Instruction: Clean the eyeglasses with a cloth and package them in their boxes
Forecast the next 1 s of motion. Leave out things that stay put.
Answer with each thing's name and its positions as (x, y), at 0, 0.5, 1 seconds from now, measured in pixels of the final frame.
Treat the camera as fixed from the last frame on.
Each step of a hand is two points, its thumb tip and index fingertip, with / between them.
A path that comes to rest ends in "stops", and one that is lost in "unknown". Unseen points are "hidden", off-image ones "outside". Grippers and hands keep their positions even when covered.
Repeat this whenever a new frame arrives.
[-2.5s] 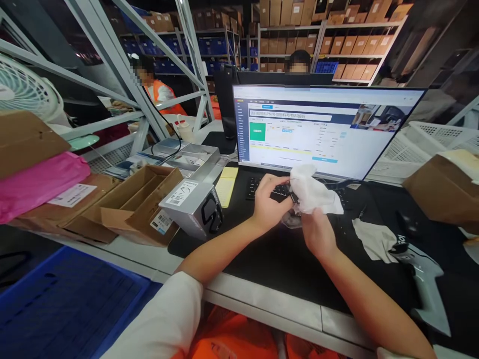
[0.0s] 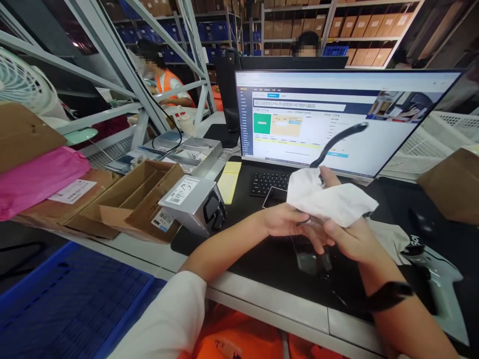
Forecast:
white cleaning cloth: (329, 199) (335, 188) (402, 205)
right hand: (322, 221)/(317, 182) (326, 207)/(332, 172) (369, 217)/(387, 169)

